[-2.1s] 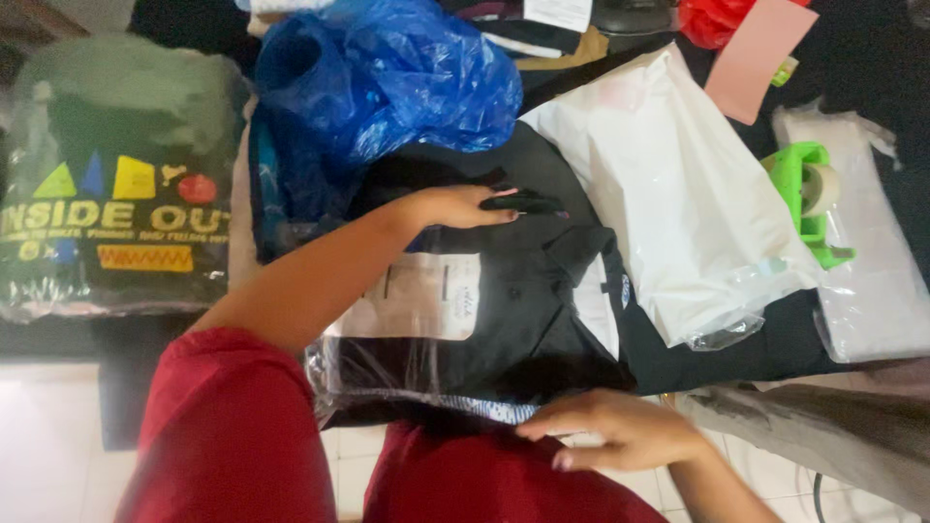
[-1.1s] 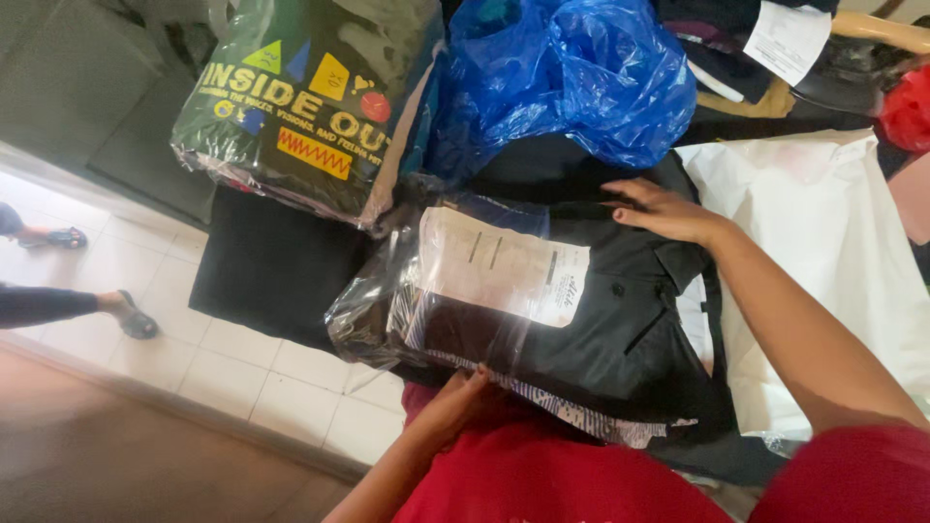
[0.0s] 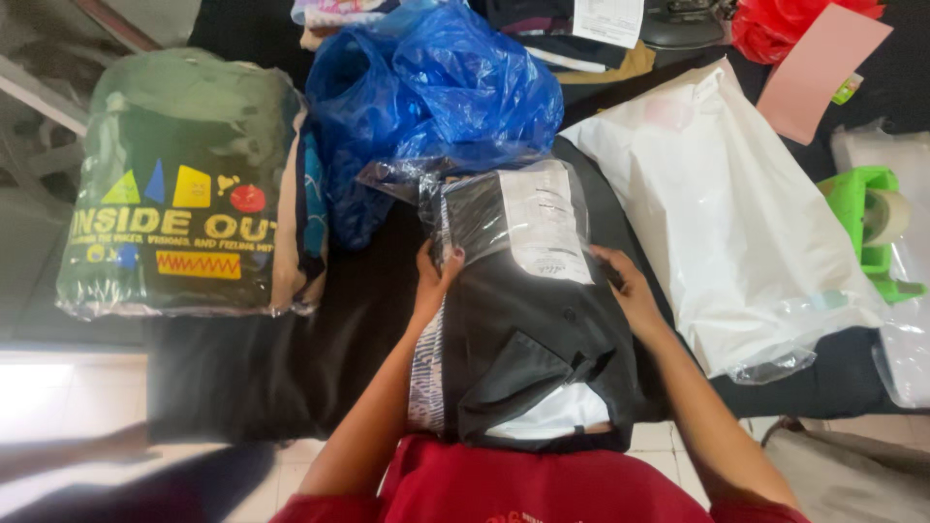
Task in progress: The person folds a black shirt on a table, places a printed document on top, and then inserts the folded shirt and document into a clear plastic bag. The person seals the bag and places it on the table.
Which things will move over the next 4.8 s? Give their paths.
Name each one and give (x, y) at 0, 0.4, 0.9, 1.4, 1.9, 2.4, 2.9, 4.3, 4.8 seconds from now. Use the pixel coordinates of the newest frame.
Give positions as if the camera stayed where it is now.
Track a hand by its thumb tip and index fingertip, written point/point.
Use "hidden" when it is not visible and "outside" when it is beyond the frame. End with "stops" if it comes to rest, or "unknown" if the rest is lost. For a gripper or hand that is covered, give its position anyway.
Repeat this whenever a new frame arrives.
folded black shirt bundle with document in clear plastic bag: (523, 302) (522, 296) (524, 286) (516, 287) (517, 293) (524, 304) (521, 300) (507, 319) (522, 312)
left hand: (462, 246)/(429, 230) (465, 300)/(433, 257) (451, 303)/(445, 300) (415, 209)/(427, 218) (456, 293)/(424, 271) (463, 284)/(434, 261) (455, 309)/(454, 295) (491, 326)/(488, 294) (587, 301)/(593, 286)
right hand: (599, 269)/(599, 248) (611, 288)/(613, 289) (607, 301)/(605, 297) (598, 200)/(590, 198) (596, 265)/(588, 264) (588, 255)/(596, 243) (490, 458)/(464, 360) (572, 368)/(607, 331) (632, 325)/(627, 308)

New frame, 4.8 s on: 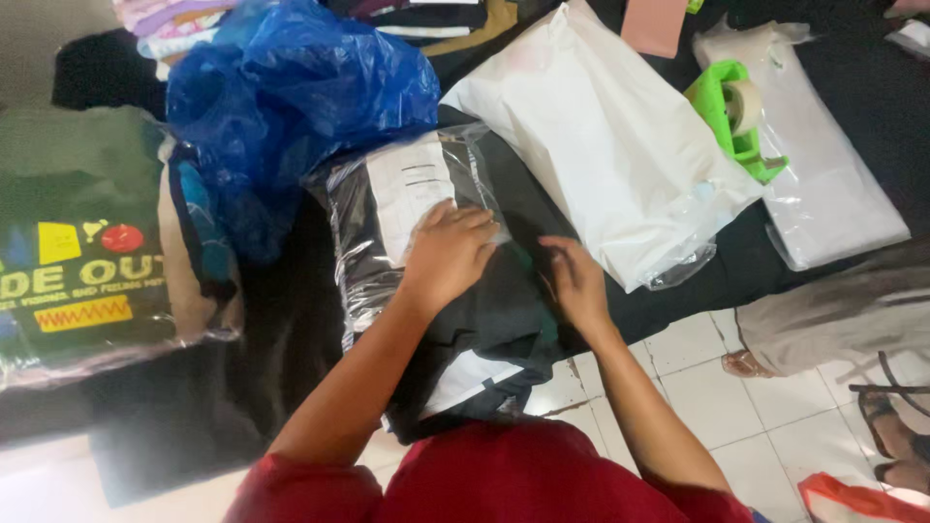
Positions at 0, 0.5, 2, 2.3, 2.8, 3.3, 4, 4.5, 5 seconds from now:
folded black shirt bundle with document in clear plastic bag: (439, 276) (434, 267) (446, 266) (447, 264) (431, 271) (431, 283) (442, 269) (419, 273) (445, 267)
left hand: (491, 248)/(494, 233) (488, 250)/(489, 242) (377, 293)/(361, 254) (412, 281)/(407, 238) (443, 287)/(454, 246) (463, 285)/(469, 261) (473, 303)/(477, 298) (434, 289)/(428, 276) (451, 270)/(427, 218)
right hand: (544, 261)/(537, 247) (503, 240)/(502, 226) (542, 265)/(530, 252) (539, 269)/(528, 251) (459, 387)/(463, 337) (409, 375)/(438, 320) (425, 343)/(455, 293) (471, 314)/(482, 276) (452, 284)/(467, 234)

